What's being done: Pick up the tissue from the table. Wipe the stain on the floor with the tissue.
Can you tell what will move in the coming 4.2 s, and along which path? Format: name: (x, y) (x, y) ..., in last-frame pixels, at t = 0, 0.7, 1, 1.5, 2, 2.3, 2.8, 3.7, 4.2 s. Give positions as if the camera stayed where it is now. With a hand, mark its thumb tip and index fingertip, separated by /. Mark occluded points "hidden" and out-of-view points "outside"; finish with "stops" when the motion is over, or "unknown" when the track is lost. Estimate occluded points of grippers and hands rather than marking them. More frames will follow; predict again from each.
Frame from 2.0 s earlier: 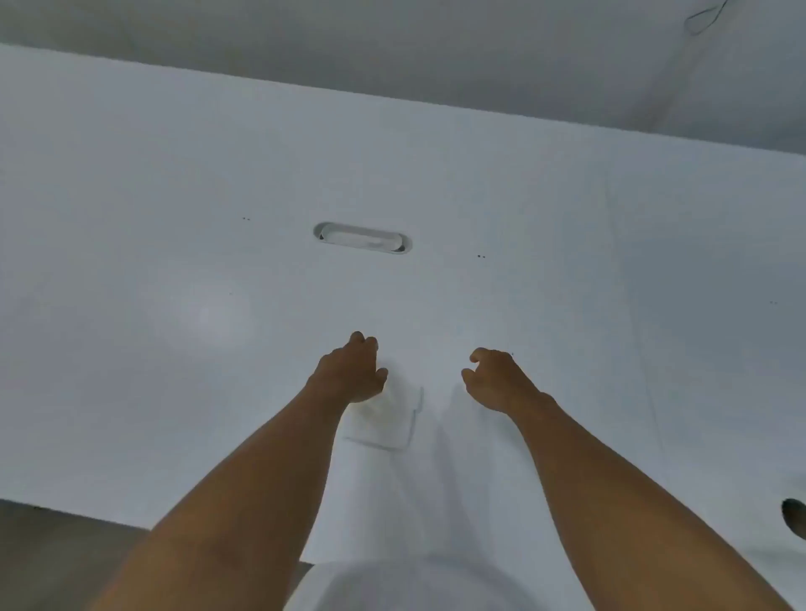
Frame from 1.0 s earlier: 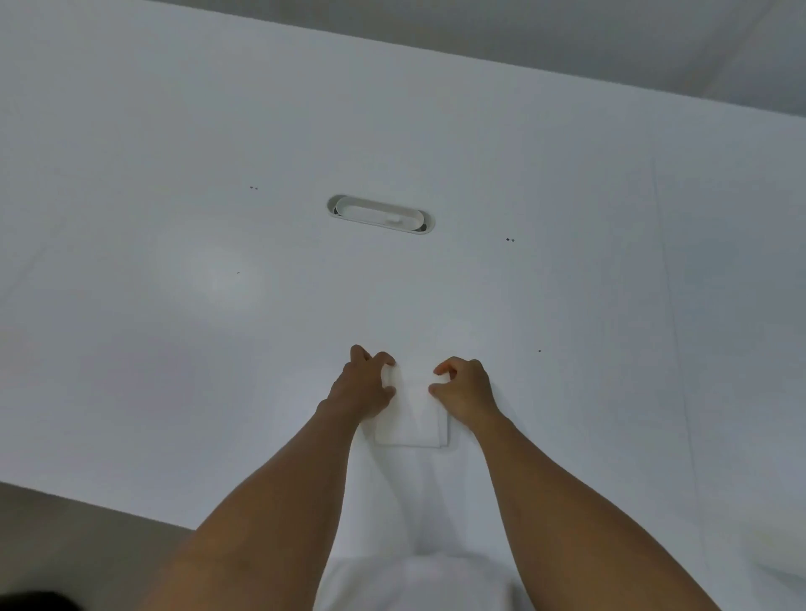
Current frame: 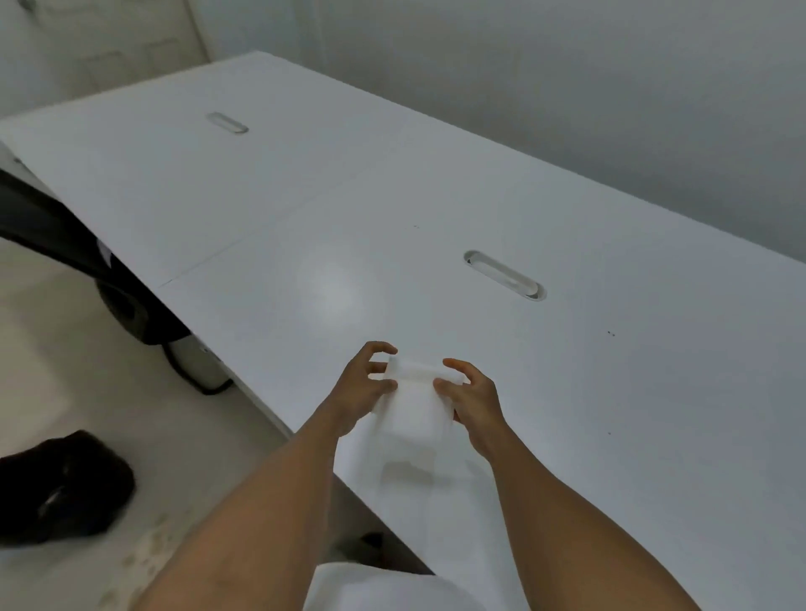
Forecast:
white folded tissue: (413, 401) (73, 535) outside outside (99, 537) (157, 527) (179, 511) (187, 506) (188, 504)
left hand: (395, 386)/(399, 355) (53, 547)/(32, 508) outside outside (95, 554)/(76, 540) (150, 541)/(136, 527) (173, 525)/(160, 511) (172, 523)/(162, 512) (123, 594)/(111, 594)
right hand: (438, 380)/(443, 360) (100, 524)/(93, 497) outside outside (109, 522)/(95, 522) (165, 516)/(156, 514) (188, 502)/(179, 498) (191, 513)/(181, 500) (186, 519)/(179, 503)

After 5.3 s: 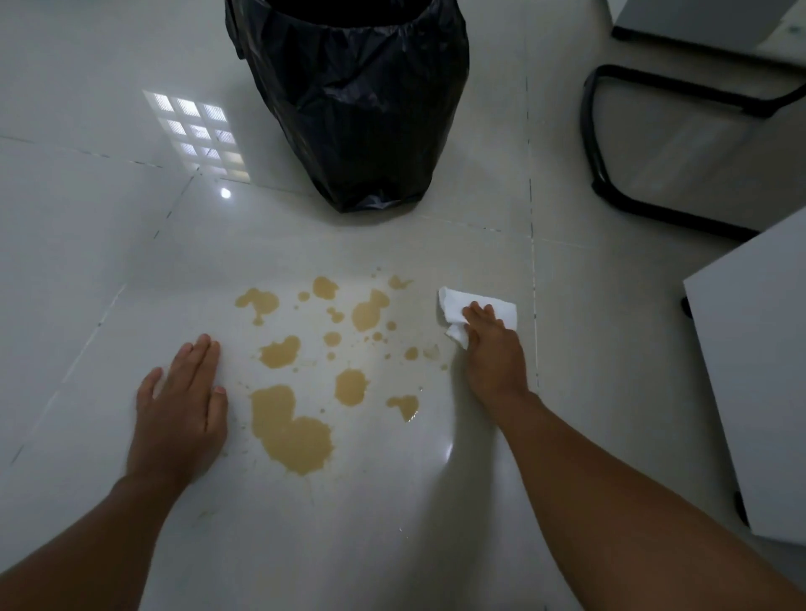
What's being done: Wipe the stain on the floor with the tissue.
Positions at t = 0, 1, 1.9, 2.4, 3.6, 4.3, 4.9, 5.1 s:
white folded tissue: (476, 316) (428, 316) (421, 363) (379, 407) (193, 492) (168, 527) (321, 441) (291, 413)
left hand: (219, 390)/(215, 349) (196, 390)/(187, 351) (195, 391)/(189, 352) (178, 389)/(184, 348) (141, 410)/(148, 365) (145, 405)/(149, 364) (153, 402)/(145, 364) (156, 402)/(146, 364)
right hand: (470, 330)/(467, 310) (426, 325)/(422, 306) (414, 387)/(413, 364) (358, 447)/(363, 430) (169, 543)/(161, 499) (205, 548)/(167, 534) (346, 470)/(316, 443) (294, 436)/(284, 409)

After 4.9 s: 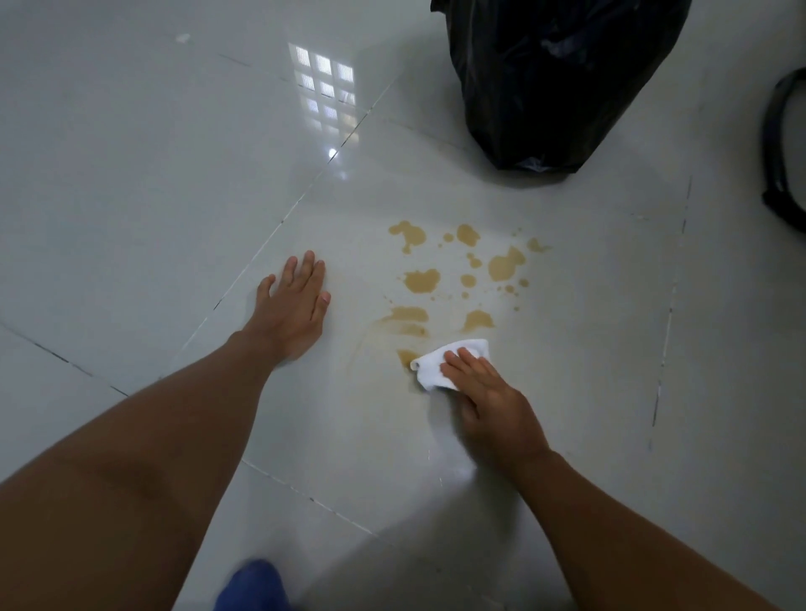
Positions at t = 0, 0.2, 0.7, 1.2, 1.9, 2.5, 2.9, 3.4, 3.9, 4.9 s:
white folded tissue: (448, 364) (432, 331) (397, 359) (411, 337) (415, 376) (515, 397) (497, 341) (537, 408) (463, 340) (371, 340)
left hand: (322, 292)/(317, 261) (324, 292)/(317, 262) (324, 293)/(318, 261) (326, 293)/(318, 262) (332, 309)/(321, 271) (335, 312)/(321, 276) (332, 311)/(321, 275) (332, 305)/(321, 273) (325, 302)/(322, 271) (319, 311)/(322, 278)
right hand: (465, 395)/(445, 364) (431, 350)/(425, 327) (418, 387)/(389, 363) (413, 356)/(396, 326) (421, 402)/(406, 388) (496, 417)/(498, 399) (507, 363)/(506, 338) (522, 446)/(529, 410) (460, 369)/(465, 343) (399, 359)/(374, 335)

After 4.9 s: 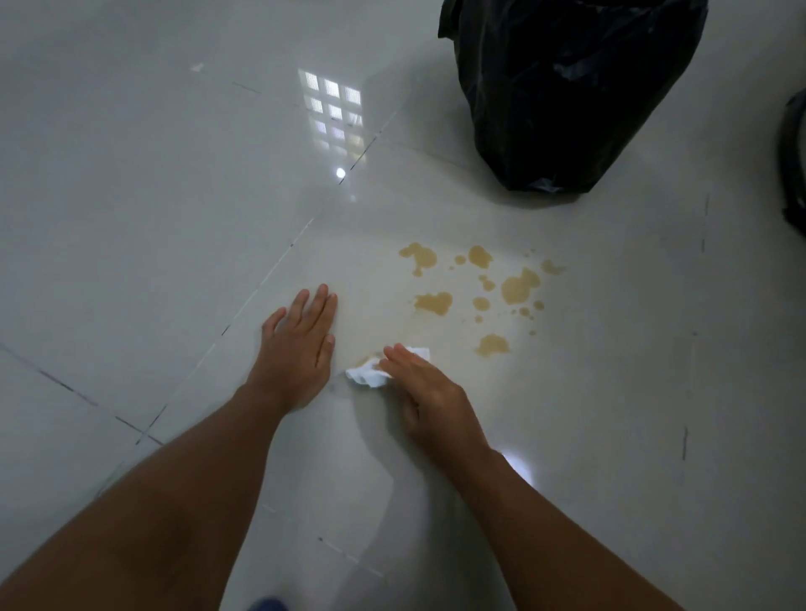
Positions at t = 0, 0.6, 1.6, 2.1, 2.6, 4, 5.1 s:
white folded tissue: (383, 367) (407, 400) (498, 331) (561, 284) (523, 317) (601, 272) (547, 266)
left hand: (328, 336)/(331, 302) (328, 337)/(331, 301) (344, 327)/(340, 291) (346, 327)/(340, 290) (350, 326)/(341, 290) (376, 299)/(358, 262) (381, 300)/(359, 262)
right hand: (411, 387)/(386, 361) (414, 440)/(394, 416) (504, 367)/(503, 345) (580, 303)/(576, 284) (513, 333)/(510, 311) (605, 291)/(606, 279) (570, 267)/(559, 262)

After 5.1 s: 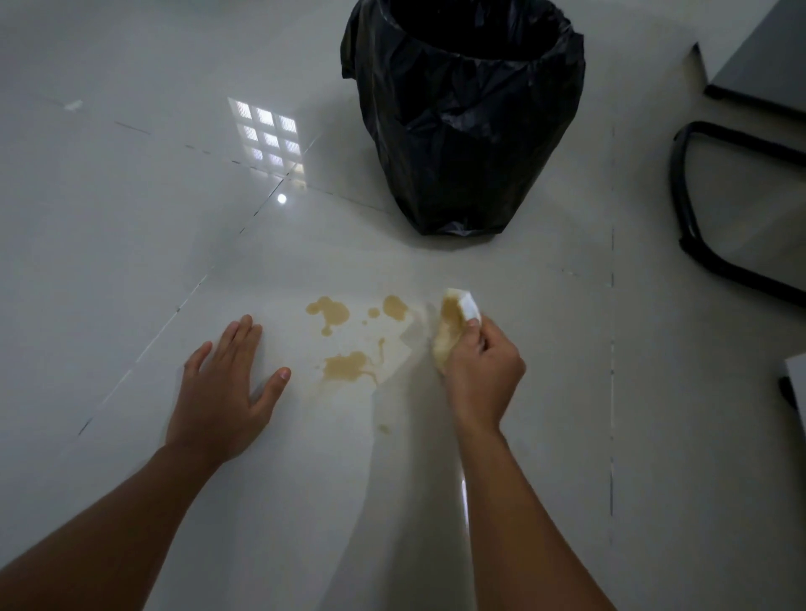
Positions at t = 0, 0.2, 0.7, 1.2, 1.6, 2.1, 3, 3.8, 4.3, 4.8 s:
white folded tissue: (456, 322) (486, 279) (436, 306) (361, 337) (433, 305) (404, 386) (380, 410) (332, 429) stops
left hand: (280, 372)/(255, 327) (279, 372)/(254, 328) (274, 369)/(259, 329) (270, 370)/(256, 328) (267, 368)/(255, 329) (255, 364)/(255, 325) (252, 369)/(256, 331) (248, 372)/(255, 328) stops
right hand: (479, 323)/(469, 317) (495, 298)/(498, 277) (422, 316)/(425, 303) (356, 343)/(349, 345) (436, 329)/(442, 306) (377, 424)/(395, 372) (311, 471)/(351, 401) (258, 505)/(297, 422) (258, 472)/(285, 402) (289, 503)/(305, 438)

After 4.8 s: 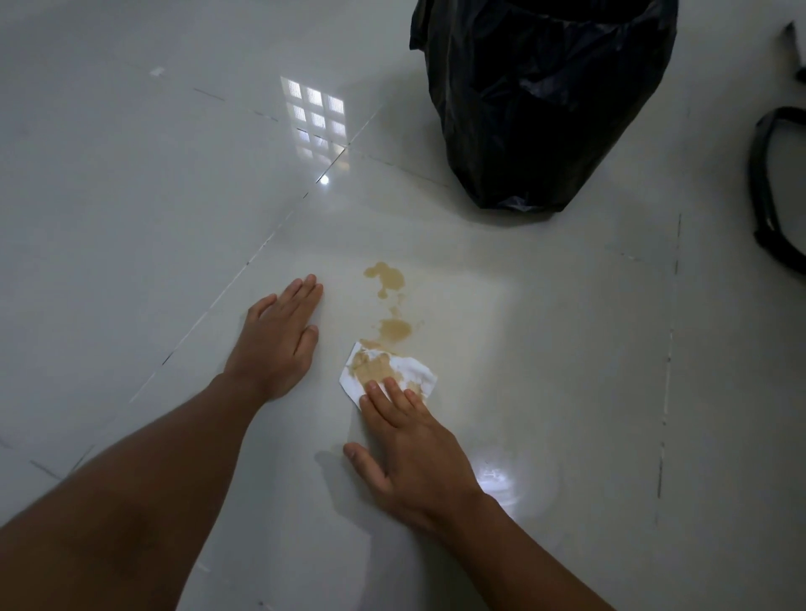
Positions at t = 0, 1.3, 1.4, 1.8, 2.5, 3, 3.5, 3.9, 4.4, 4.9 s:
white folded tissue: (388, 375) (390, 338) (391, 333) (395, 322) (400, 313) (402, 310) (402, 311) (403, 307) (417, 290) (417, 290)
left hand: (309, 326)/(317, 286) (316, 322)/(316, 282) (317, 323)/(317, 283) (320, 322)/(317, 283) (316, 323)/(318, 285) (318, 322)/(317, 285) (318, 322)/(316, 285) (319, 322)/(317, 285) stops
right hand: (349, 441)/(362, 388) (344, 369)/(362, 327) (344, 363)/(363, 323) (354, 348)/(368, 311) (353, 345)/(371, 307) (354, 333)/(372, 294) (340, 342)/(371, 305) (343, 329)/(371, 294) (362, 309)/(389, 277) (361, 325)/(390, 291)

